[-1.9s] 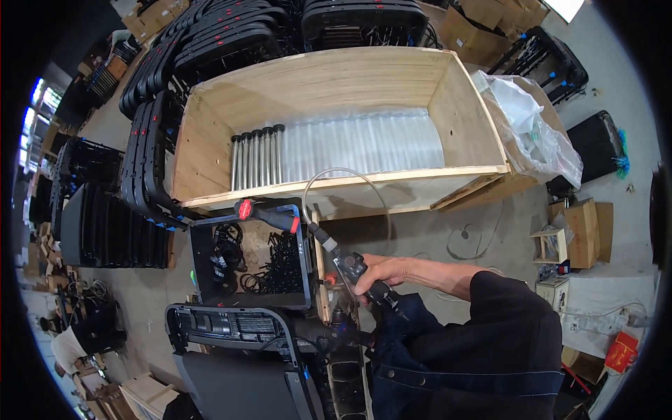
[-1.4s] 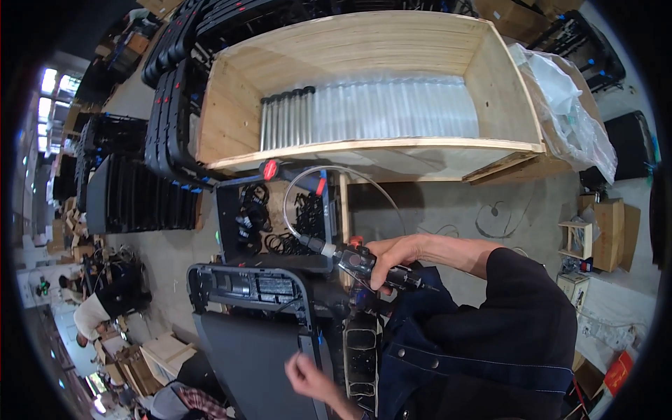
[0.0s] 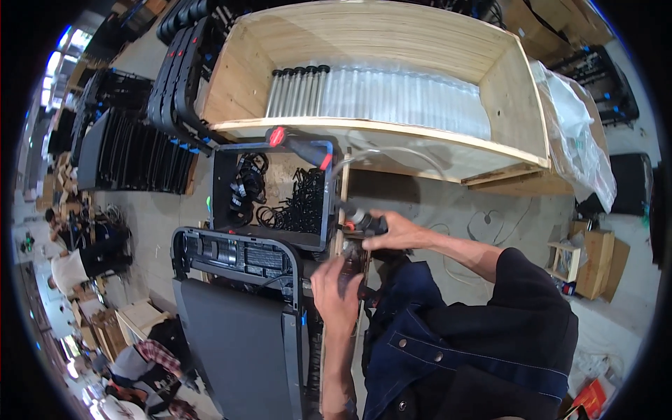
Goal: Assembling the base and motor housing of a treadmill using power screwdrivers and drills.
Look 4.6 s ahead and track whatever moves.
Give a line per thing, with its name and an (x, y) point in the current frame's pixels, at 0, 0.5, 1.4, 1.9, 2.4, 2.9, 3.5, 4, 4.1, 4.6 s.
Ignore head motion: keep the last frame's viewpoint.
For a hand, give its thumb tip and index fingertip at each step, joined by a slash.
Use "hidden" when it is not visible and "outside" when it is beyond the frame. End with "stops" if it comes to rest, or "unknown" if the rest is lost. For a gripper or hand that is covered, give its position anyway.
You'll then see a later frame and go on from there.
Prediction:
black pneumatic screwdriver: (368, 223) (383, 184) (347, 187) stops
orange pneumatic screwdriver: (350, 224) (350, 224) (350, 224) (351, 220) (383, 235) (430, 277) (323, 410) (313, 372) (309, 365) (260, 373)
handful of small black screws: hidden hidden hidden hidden (346, 339) (344, 354) (345, 367) (333, 356) (332, 347) (314, 311)
left hand: (358, 277)/(347, 263) (365, 347)/(361, 343) (361, 351)/(362, 350) (350, 332)/(341, 337) (349, 337)/(343, 338) (341, 353)/(339, 351) (342, 371)/(342, 363) (331, 358)/(331, 352) (330, 349)/(330, 343) (298, 308)/(304, 307)
right hand: (367, 246)/(365, 230) (371, 190)/(373, 175) (379, 225)/(379, 220) (360, 226)/(355, 216) (391, 221)/(388, 209) (441, 245)/(415, 240) (324, 392)/(308, 367) (313, 352)/(304, 327) (312, 346)/(303, 319) (275, 358)/(255, 345)

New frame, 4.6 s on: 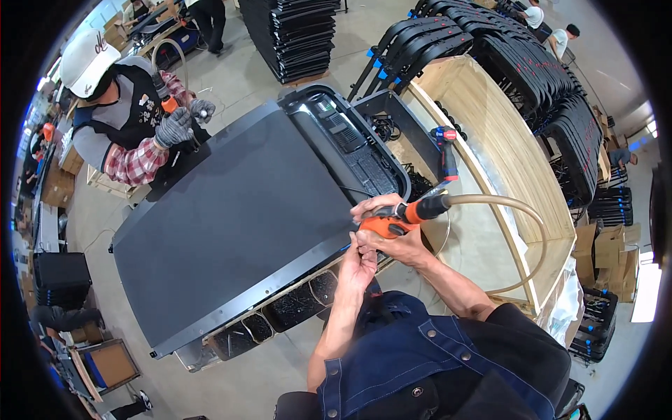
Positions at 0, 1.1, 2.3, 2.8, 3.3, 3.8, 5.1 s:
orange pneumatic screwdriver: (388, 222) (390, 216) (294, 304) (272, 285) (267, 270) (270, 281) (211, 341)
handful of small black screws: (360, 248) (330, 281) (289, 299) (295, 314) (274, 324) (258, 339) (215, 347)
left hand: (350, 233)/(358, 237) (331, 280)/(336, 274) (278, 287)/(287, 290) (283, 312)/(300, 305) (270, 327)/(280, 316) (257, 337)/(260, 329) (219, 348)/(219, 344)
right hand: (363, 234)/(370, 205) (361, 237)/(363, 203) (263, 312)/(266, 288) (246, 304)/(244, 286) (242, 303)/(234, 277) (241, 314)/(233, 288) (192, 347)/(195, 321)

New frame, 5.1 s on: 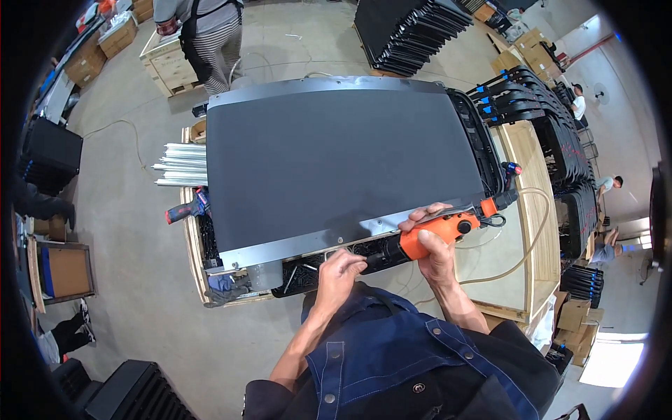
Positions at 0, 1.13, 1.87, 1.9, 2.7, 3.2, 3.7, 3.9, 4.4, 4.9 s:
orange pneumatic screwdriver: (439, 231) (401, 218) (369, 232) (359, 234) (251, 250) (340, 247) (485, 274) (483, 246) (463, 222) (490, 222)
handful of small black screws: (353, 261) (315, 273) (299, 271) (291, 271) (272, 288) (309, 299) hidden hidden hidden hidden
left hand: (362, 263)/(361, 259) (319, 271)/(324, 269) (286, 270)/(297, 267) (281, 268)/(292, 266) (261, 279)/(277, 285) (299, 283)/(314, 282) (363, 254)/(363, 254) (349, 256)/(351, 256) (352, 290)/(350, 292) (466, 255)/(460, 258)
right hand: (422, 233)/(431, 206) (369, 237)/(379, 204) (344, 248)/(350, 212) (332, 251)/(338, 214) (216, 279)/(203, 261) (294, 271)/(301, 236) (486, 262)/(487, 266) (476, 240)/(481, 239) (461, 223)/(464, 217) (487, 257)/(477, 251)

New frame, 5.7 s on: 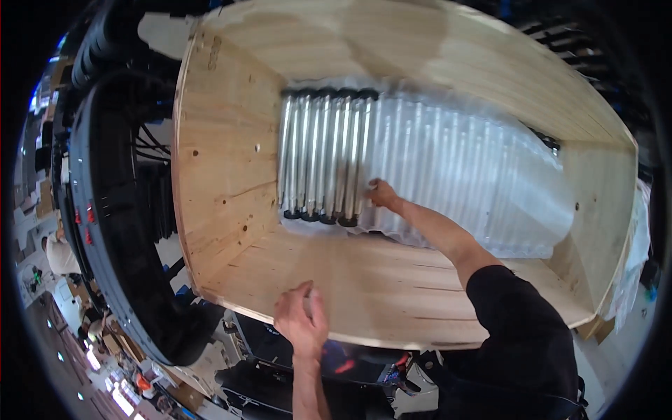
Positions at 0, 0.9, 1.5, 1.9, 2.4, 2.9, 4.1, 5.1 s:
steel roller with black pulley: (362, 160) (404, 294) outside outside outside outside outside outside
black rubber drive belt loop: hidden hidden hidden (281, 319) (284, 335) outside (218, 392) hidden
left hand: (314, 292)/(309, 284) (339, 350)/(325, 324) outside outside outside outside outside outside
right hand: (364, 195)/(368, 185) (465, 323)/(469, 309) (361, 414)/(358, 406) (275, 318)/(276, 308) (287, 336)/(288, 331) outside (221, 408)/(216, 380) outside/(241, 412)

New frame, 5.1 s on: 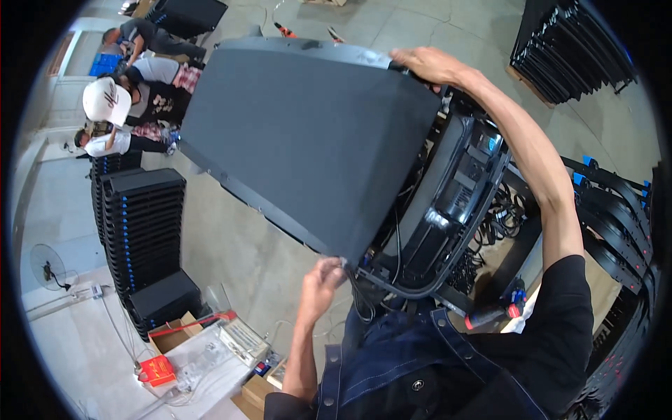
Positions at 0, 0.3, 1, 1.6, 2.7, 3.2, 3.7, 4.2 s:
steel roller with black pulley: (400, 69) (414, 78) (483, 112) (489, 92) (445, 92) (434, 102) hidden hidden
left hand: (338, 266)/(337, 261) (344, 270)/(341, 265) (371, 285)/(366, 280) (377, 283)/(370, 281) (362, 266)/(350, 257) (332, 309)/(332, 301) (267, 320)/(267, 315) (237, 295)/(240, 296)
right hand: (391, 57)/(405, 68) (419, 69)/(435, 87) (477, 109)/(484, 130) (479, 95)/(477, 111) (470, 100)/(471, 96) (409, 246)/(414, 237) (274, 316)/(280, 305) (260, 249)/(273, 245)

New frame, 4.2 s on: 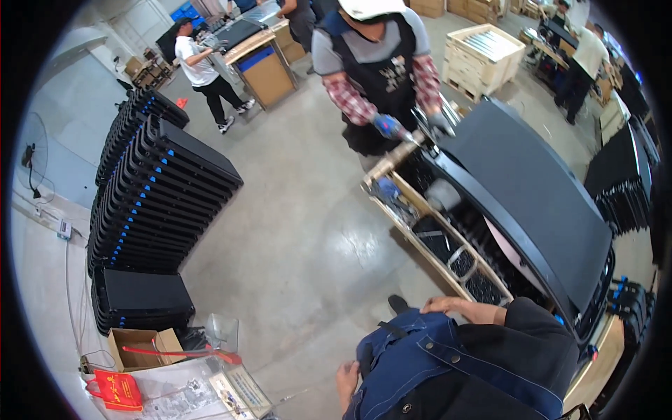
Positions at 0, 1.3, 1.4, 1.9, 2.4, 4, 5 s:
left hand: (357, 362)/(355, 363) (257, 130)/(256, 134) (265, 114)/(265, 118) (330, 49)/(329, 52) (407, 34)/(406, 38) (593, 196)/(592, 193) (580, 247)/(578, 249)
right hand: (418, 312)/(424, 310) (305, 98)/(307, 101) (312, 89)/(314, 93) (380, 82)/(378, 86) (444, 73)/(443, 78) (531, 218)/(526, 220) (545, 202)/(544, 201)

